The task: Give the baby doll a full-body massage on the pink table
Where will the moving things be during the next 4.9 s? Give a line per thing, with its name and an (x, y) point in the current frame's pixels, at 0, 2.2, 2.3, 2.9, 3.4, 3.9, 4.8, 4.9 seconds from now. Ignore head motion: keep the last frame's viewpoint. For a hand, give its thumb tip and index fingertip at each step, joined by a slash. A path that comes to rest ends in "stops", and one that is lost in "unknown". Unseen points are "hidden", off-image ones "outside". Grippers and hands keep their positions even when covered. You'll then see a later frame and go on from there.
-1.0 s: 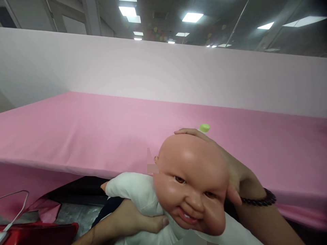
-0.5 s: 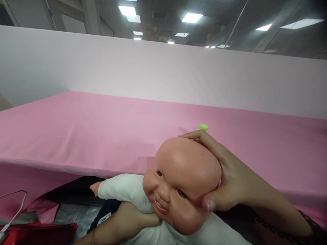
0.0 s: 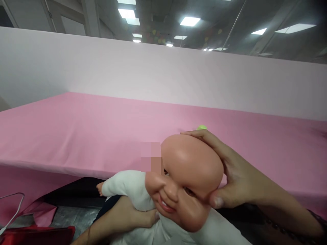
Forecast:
baby doll in white onesie: (174, 221) (163, 206) (163, 205) (162, 215) (151, 198) (147, 196) stops
right hand: (212, 215)/(184, 138) (186, 173)/(160, 126) (184, 174)/(159, 127) (178, 186)/(159, 129) (161, 192)/(160, 169) (158, 186)/(160, 178) (159, 180)/(157, 159) (158, 184)/(157, 161)

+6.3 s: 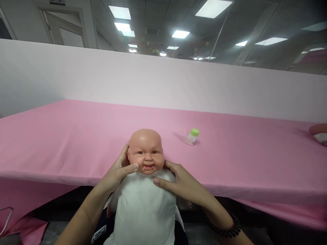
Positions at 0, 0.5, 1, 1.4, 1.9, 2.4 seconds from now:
baby doll in white onesie: (146, 196) (146, 196) (146, 196) (146, 198) (147, 198) (158, 207)
left hand: (138, 162)/(136, 140) (136, 153)/(134, 143) (144, 167)/(136, 142) (145, 170)/(140, 145) (139, 181)/(129, 154) (144, 198)/(131, 152)
right hand: (152, 179)/(151, 164) (155, 175)/(154, 169) (155, 181)/(162, 148) (152, 178)/(159, 152) (160, 179)/(169, 157) (170, 208)/(183, 156)

